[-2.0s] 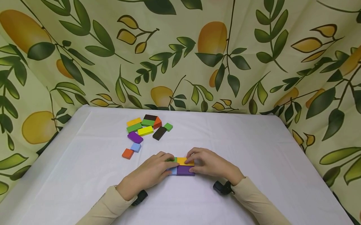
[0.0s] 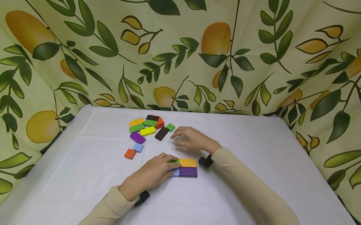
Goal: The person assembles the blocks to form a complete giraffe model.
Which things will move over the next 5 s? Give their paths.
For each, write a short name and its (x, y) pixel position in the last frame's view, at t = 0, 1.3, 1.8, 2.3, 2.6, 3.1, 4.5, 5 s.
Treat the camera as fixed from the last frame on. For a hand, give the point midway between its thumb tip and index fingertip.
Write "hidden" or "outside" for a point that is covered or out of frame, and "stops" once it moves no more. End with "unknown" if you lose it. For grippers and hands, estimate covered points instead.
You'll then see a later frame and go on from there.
black rectangular block: (162, 134) (163, 137) (168, 139) (173, 138) (179, 138) (185, 139) (201, 149) (203, 152)
right hand: (174, 143) (163, 141) (167, 142) (173, 141) (179, 142) (184, 145) (200, 155) (202, 158)

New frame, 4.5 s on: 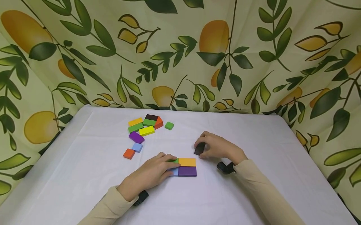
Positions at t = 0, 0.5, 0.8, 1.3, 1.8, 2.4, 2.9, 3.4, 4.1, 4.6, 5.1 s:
black rectangular block: (200, 149) (202, 152) (202, 154) (202, 158) (201, 160) stops
right hand: (199, 154) (201, 157) (202, 159) (202, 164) stops

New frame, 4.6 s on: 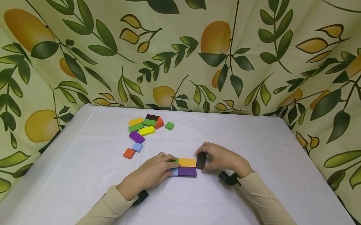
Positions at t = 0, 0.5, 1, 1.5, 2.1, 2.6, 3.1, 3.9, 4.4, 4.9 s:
right hand: (202, 166) (202, 167) (202, 167) (202, 167) (198, 156) (187, 146) (179, 141) (166, 137) (156, 135) (152, 136)

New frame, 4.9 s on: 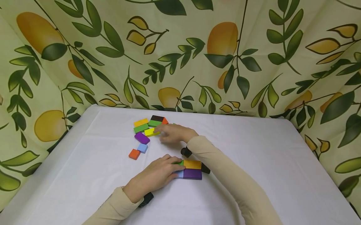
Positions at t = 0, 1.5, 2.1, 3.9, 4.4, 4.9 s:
yellow rectangular block: (151, 132) (165, 140) (168, 140) (199, 139) (203, 139) (205, 143)
right hand: (158, 137) (168, 141) (168, 143) (200, 141) (202, 142) (205, 144)

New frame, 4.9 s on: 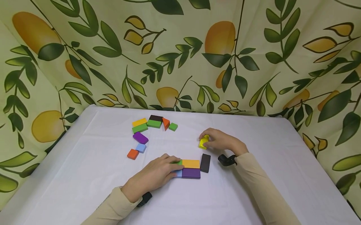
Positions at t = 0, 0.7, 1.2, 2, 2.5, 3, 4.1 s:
right hand: (204, 144) (208, 145) (209, 146) (208, 147) (208, 147) (205, 144) (185, 140)

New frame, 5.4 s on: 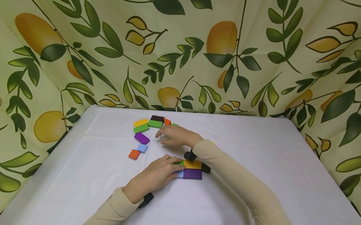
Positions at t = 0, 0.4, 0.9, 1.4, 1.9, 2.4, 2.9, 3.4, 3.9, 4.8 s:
purple rectangular block: (142, 138) (142, 138) (143, 138) (155, 140) (157, 141) (163, 140) (167, 140) (175, 135) (185, 134) (200, 130)
right hand: (159, 141) (153, 141) (152, 143) (164, 143) (158, 143) (165, 142) (167, 142) (176, 137) (184, 135) (200, 131)

